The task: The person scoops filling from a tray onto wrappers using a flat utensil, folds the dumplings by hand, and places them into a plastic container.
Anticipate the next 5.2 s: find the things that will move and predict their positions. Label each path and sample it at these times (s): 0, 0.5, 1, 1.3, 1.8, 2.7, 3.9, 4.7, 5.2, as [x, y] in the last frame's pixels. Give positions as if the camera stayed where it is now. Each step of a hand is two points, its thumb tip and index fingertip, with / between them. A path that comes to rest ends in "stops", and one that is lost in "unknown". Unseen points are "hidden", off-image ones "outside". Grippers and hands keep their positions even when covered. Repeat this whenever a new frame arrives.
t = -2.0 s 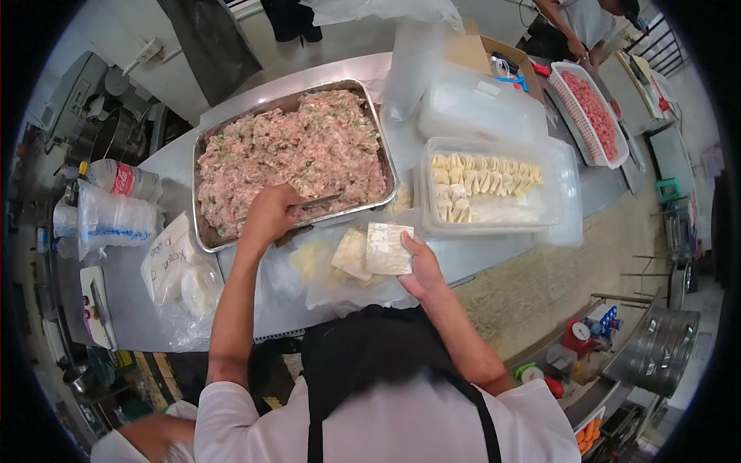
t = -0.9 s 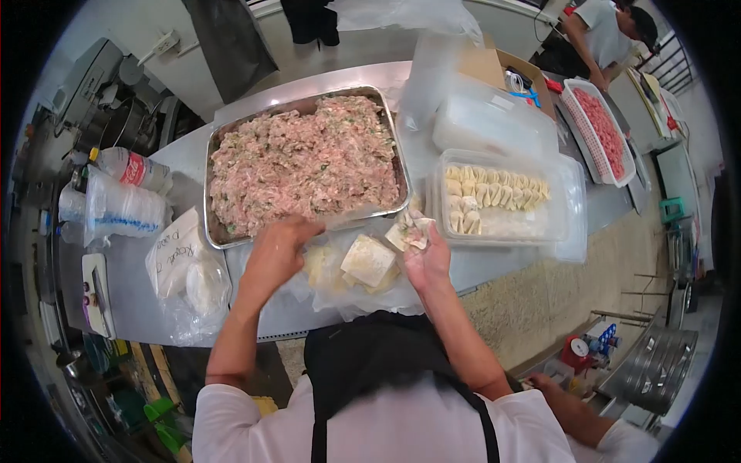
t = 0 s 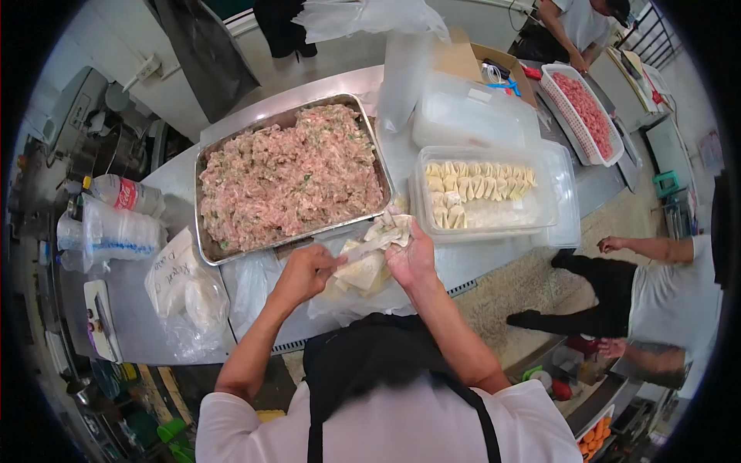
flat metal spatula: [357, 252] [365, 247] [352, 276] [307, 234] [317, 238] [300, 238] [309, 217] [346, 249] [307, 234]
square dumpling wrapper: [391, 230] [397, 229] [386, 249] [505, 228] [538, 182] [535, 189] hidden hidden hidden
square dumpling wrapper: hidden hidden hidden [367, 266] [367, 266] [367, 266] [393, 255] [389, 226] [402, 236]
left hand: [326, 269]/[343, 258] [330, 277]/[341, 264] [322, 294]/[338, 281] [278, 277]/[284, 256] [285, 278]/[291, 255] [277, 278]/[278, 254] [297, 226]/[304, 220] [323, 265]/[336, 255] [288, 242]/[302, 231]
right hand: [412, 216]/[389, 207] [415, 216]/[396, 205] [379, 255]/[385, 226] [496, 208]/[484, 223] [538, 188]/[539, 174] [532, 195]/[541, 184] [413, 232]/[396, 231] [406, 212]/[384, 204] [424, 222]/[404, 213]

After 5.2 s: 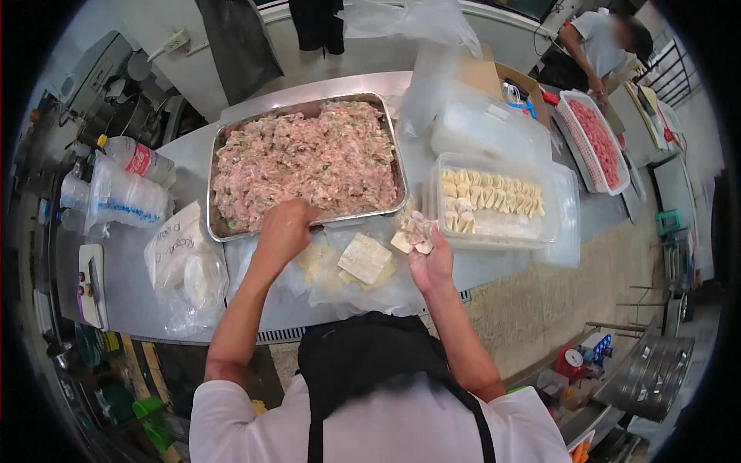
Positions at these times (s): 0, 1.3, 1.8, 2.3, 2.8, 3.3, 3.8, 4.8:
flat metal spatula: [322, 220] [336, 202] [326, 212] [362, 233] [361, 232] [330, 209] [336, 227] [343, 229]
square dumpling wrapper: [413, 234] [415, 240] [410, 235] [402, 218] [402, 212] [507, 225] [568, 200] [547, 198]
left hand: [302, 225]/[317, 216] [311, 208]/[327, 200] [309, 217]/[318, 212] [323, 250]/[339, 240] [333, 256]/[346, 243] [289, 246]/[301, 225] [302, 260]/[313, 237] [312, 260]/[323, 237]
right hand: [436, 223]/[418, 212] [434, 231]/[416, 220] [427, 225]/[409, 216] [418, 207]/[396, 197] [403, 230]/[401, 205] [491, 209]/[492, 206] [565, 188]/[562, 195] [551, 202]/[548, 202]

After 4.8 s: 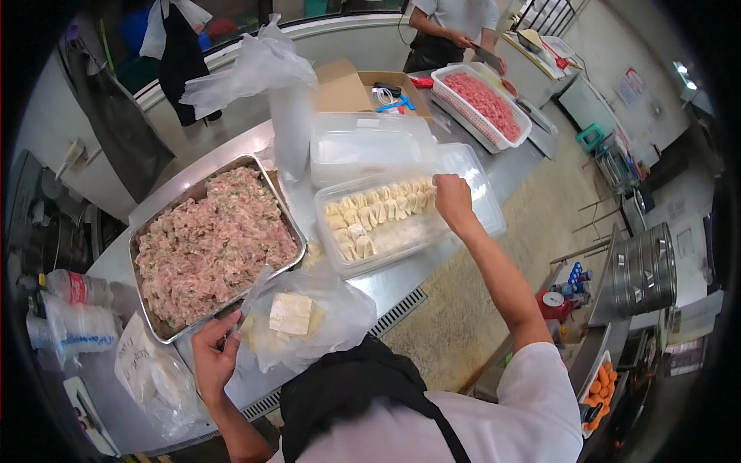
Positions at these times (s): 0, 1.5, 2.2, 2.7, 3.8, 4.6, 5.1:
flat metal spatula: [250, 301] [221, 330] [241, 343] [283, 347] [261, 347] [213, 325] [209, 329]
left hand: [237, 338]/[237, 315] [218, 354]/[226, 346] [249, 360]/[245, 344] [294, 373]/[284, 360] [274, 372]/[266, 357] [221, 348]/[214, 333] [217, 350]/[209, 337]
right hand: [444, 188]/[441, 190] [334, 346]/[333, 336] [379, 341]/[379, 331] [416, 343]/[415, 334] [389, 337]/[390, 328] [316, 318]/[316, 308] [288, 333]/[277, 300]

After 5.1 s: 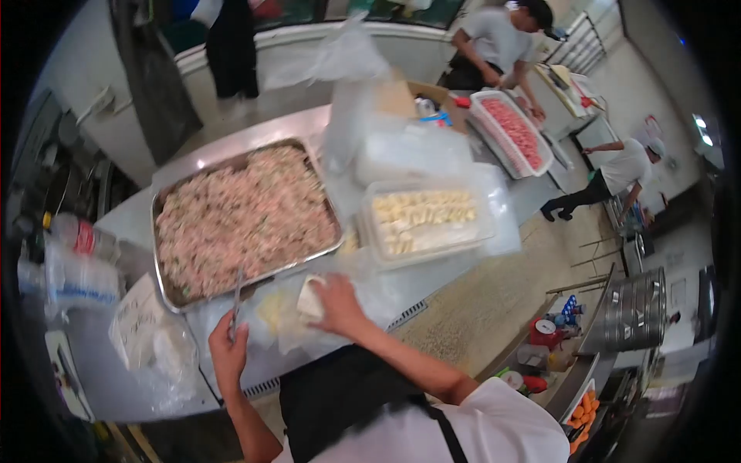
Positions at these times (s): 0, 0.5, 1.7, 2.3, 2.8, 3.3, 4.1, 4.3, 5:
flat metal spatula: [237, 301] [249, 303] [244, 297] [265, 287] [305, 289] [286, 253] [307, 254] [309, 271] [276, 261]
square dumpling wrapper: [311, 297] [318, 294] [319, 298] [321, 295] [352, 272] [358, 293] [332, 259] [340, 248] [353, 280]
left hand: [243, 324]/[236, 309] [262, 326]/[253, 312] [257, 326]/[246, 315] [273, 314]/[268, 310] [312, 308]/[294, 295] [275, 257]/[282, 252] [287, 271]/[293, 257] [289, 296]/[297, 281] [263, 276]/[273, 262]
right hand: [315, 316]/[311, 281] [326, 314]/[319, 278] [328, 314]/[312, 275] [325, 305]/[325, 298] [361, 262]/[354, 266] [368, 274]/[351, 274] [353, 240]/[331, 238] [356, 233]/[335, 229] [370, 263]/[350, 262]

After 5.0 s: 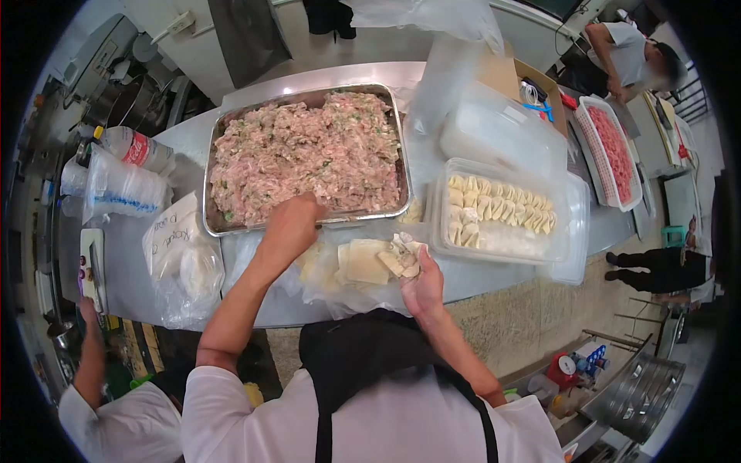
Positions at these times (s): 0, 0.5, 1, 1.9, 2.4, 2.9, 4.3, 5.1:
flat metal spatula: [324, 213] [319, 195] [320, 211] [369, 232] [356, 252] [334, 224] [308, 217] [322, 213]
square dumpling wrapper: [402, 256] [406, 253] [401, 247] [404, 214] [390, 237] [515, 216] [487, 224] [487, 224]
square dumpling wrapper: [368, 262] [368, 262] [368, 262] [368, 262] [368, 262] [368, 262] [365, 258] [394, 249]
left hand: [306, 225]/[321, 213] [302, 203]/[303, 201] [306, 212]/[319, 204] [340, 257]/[352, 244] [314, 270]/[333, 261] [303, 260]/[311, 242] [287, 224]/[293, 219] [303, 220]/[323, 210]
right hand: [425, 244]/[404, 236] [429, 243]/[409, 233] [421, 237]/[402, 227] [421, 204]/[403, 190] [383, 238]/[385, 224] [509, 213]/[508, 217] [369, 265]/[367, 263] [423, 233]/[399, 229]

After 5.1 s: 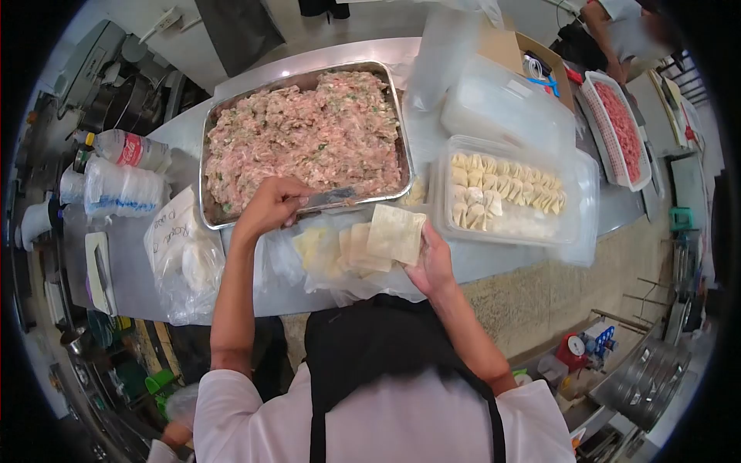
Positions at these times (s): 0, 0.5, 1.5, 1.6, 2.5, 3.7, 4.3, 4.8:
flat metal spatula: [318, 199] [352, 223] [332, 193] [334, 195] [373, 233] [326, 217] [327, 212] [318, 214]
square dumpling wrapper: [396, 234] [401, 208] [408, 221] [407, 224] [409, 211] [566, 222] [512, 204] [509, 208]
left hand: [299, 208]/[319, 196] [318, 253]/[331, 238] [311, 201]/[326, 190] [314, 199]/[323, 194] [339, 255]/[354, 243] [290, 258]/[297, 236] [290, 255]/[298, 231] [285, 255]/[291, 230]
right hand: [425, 216]/[400, 212] [422, 195]/[399, 185] [429, 210]/[410, 202] [427, 211]/[409, 203] [429, 201]/[409, 187] [551, 198]/[534, 207] [497, 222]/[514, 186] [498, 215]/[517, 193]

